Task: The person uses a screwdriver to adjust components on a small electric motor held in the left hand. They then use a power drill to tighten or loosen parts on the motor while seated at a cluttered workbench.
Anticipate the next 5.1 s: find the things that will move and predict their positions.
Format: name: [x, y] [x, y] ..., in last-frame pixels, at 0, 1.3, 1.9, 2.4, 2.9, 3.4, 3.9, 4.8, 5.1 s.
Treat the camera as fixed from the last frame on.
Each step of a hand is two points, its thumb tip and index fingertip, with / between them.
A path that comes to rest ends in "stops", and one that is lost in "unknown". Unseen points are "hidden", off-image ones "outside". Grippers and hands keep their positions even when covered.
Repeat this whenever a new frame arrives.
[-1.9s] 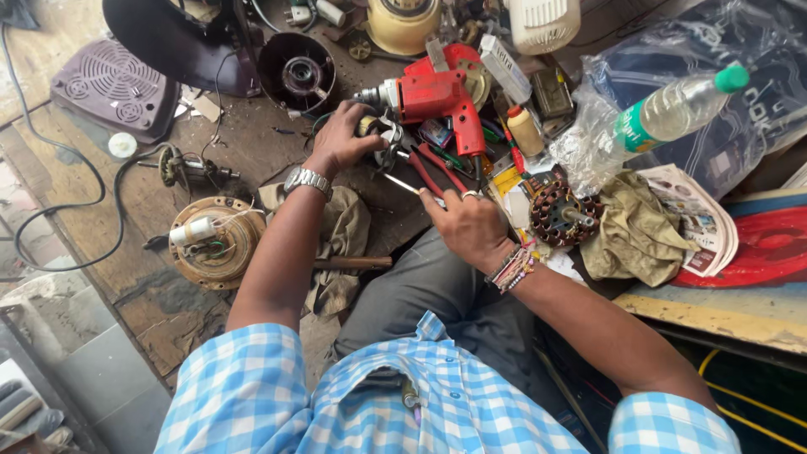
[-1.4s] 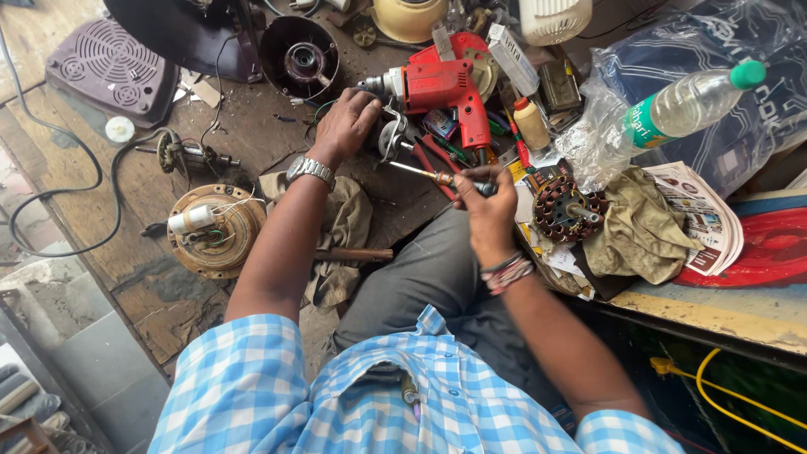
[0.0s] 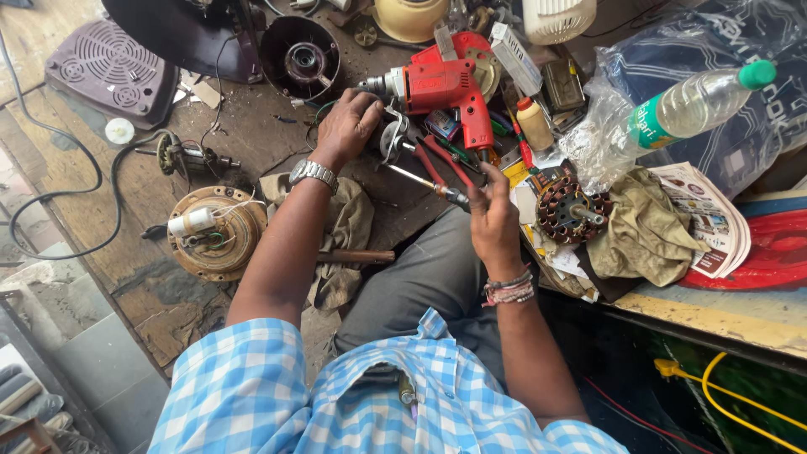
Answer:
right hand: [464, 189]/[481, 162] [463, 187]/[469, 166] [468, 184]/[482, 160] [473, 173]/[481, 153] [465, 185]/[476, 163] [470, 188]/[483, 157] [470, 179]/[480, 159] [467, 179]/[471, 158] [462, 183]/[474, 163]

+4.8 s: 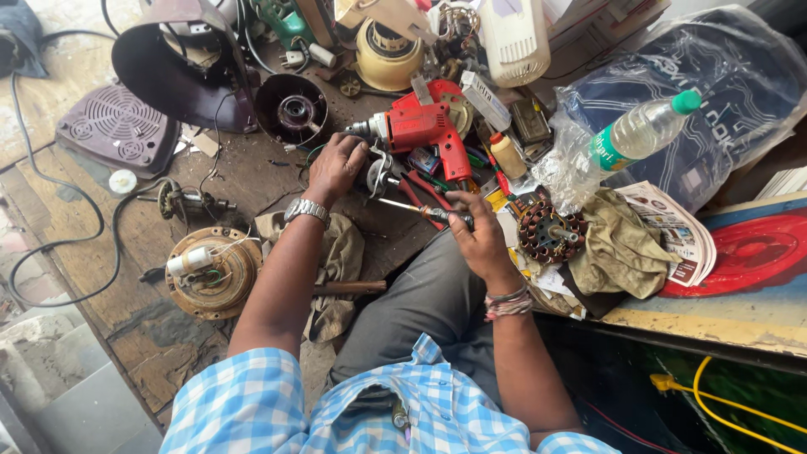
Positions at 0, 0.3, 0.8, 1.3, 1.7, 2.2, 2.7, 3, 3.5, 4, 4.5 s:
right hand: [448, 210]/[451, 191] [445, 214]/[455, 196] [452, 222]/[458, 218] [455, 221]/[458, 213] [451, 217]/[455, 204] [446, 227]/[457, 201] [452, 217]/[458, 197] [448, 217]/[464, 191] [456, 211]/[458, 197] [447, 219]/[458, 194] [456, 210]/[459, 198]

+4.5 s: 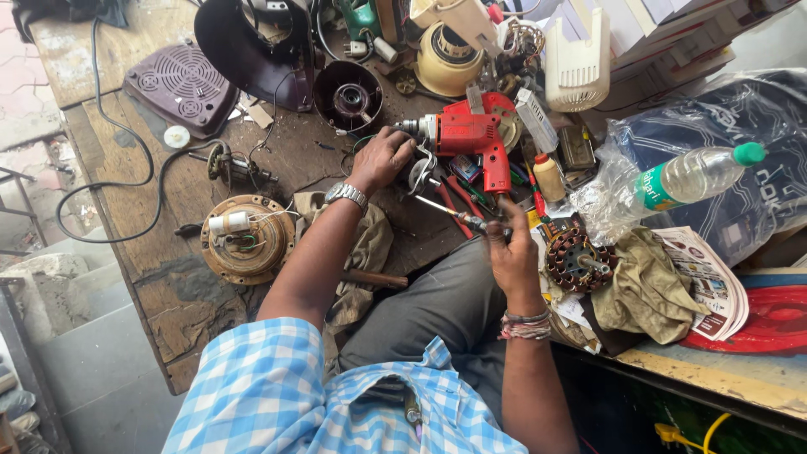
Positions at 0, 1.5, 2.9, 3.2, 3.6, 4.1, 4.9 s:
right hand: [487, 223]/[491, 211] [492, 225]/[499, 209] [484, 230]/[502, 205] [488, 224]/[500, 203] [491, 225]/[504, 206] [489, 229]/[506, 205] [496, 240]/[495, 208]

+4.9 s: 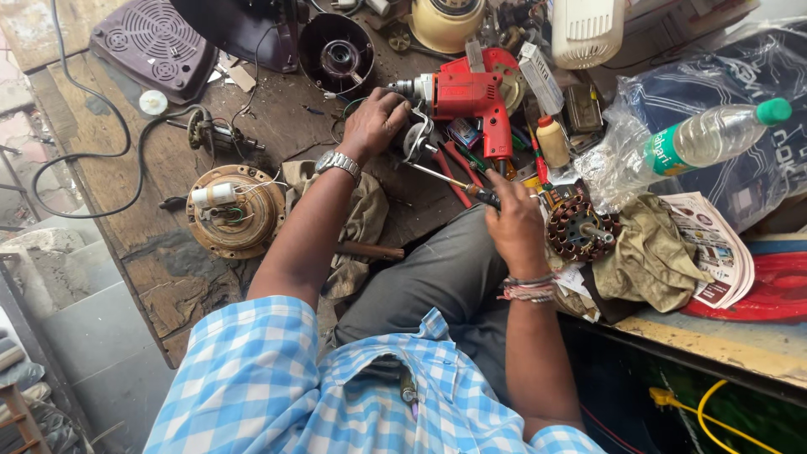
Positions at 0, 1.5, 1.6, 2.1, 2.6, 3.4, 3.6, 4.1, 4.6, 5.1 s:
black-handled screwdriver: [464, 185] [513, 198] stops
silver motor end bracket: [421, 139] [419, 143] [419, 140] [419, 143] [420, 144] [426, 134] [428, 133] [459, 173] stops
right hand: [490, 207]/[490, 174] [401, 172]/[418, 178] [397, 174]/[420, 179] [398, 173]/[420, 179] [408, 174]/[422, 171] [413, 139]/[431, 122] [414, 138]/[433, 124] [460, 167]/[483, 149] [459, 181]/[470, 161] [466, 176]/[467, 166]

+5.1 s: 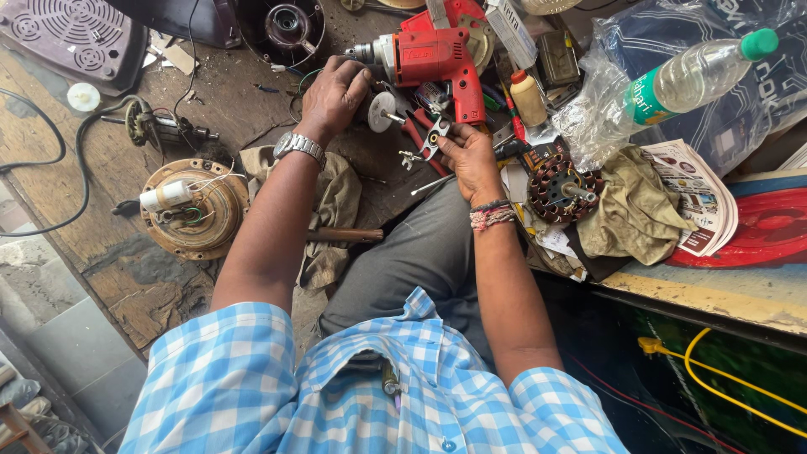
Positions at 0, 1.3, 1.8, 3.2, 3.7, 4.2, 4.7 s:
small hinged metal tin: hidden [556, 53] [566, 67] stops
right hand: [439, 138]/[440, 127] [539, 71]/[573, 35] [587, 51]/[599, 27] [575, 70]/[545, 60] [560, 73]/[561, 63] [546, 77]/[548, 66] [557, 73]/[554, 67]

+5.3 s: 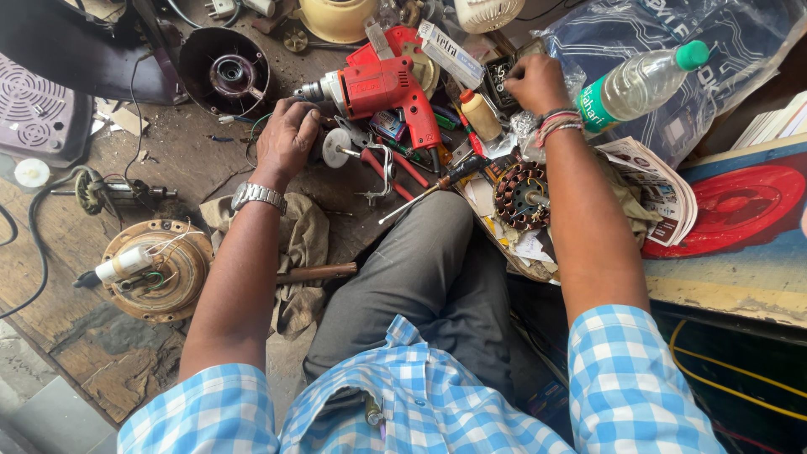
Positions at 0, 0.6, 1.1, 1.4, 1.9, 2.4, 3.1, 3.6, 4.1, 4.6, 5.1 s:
small metal bushing: hidden hidden hidden hidden [505, 66] [388, 116] [364, 150] [361, 151] [376, 146] [373, 150] [360, 150]
right hand: [504, 79]/[509, 76] [500, 90]/[502, 80] [506, 79]/[507, 74] [504, 76]/[506, 72] [508, 65]/[509, 61] [394, 115]/[391, 103] [367, 154]/[367, 144] [356, 155]/[364, 146] [380, 150]/[381, 142] [375, 149]/[378, 144] [365, 151]/[369, 147]

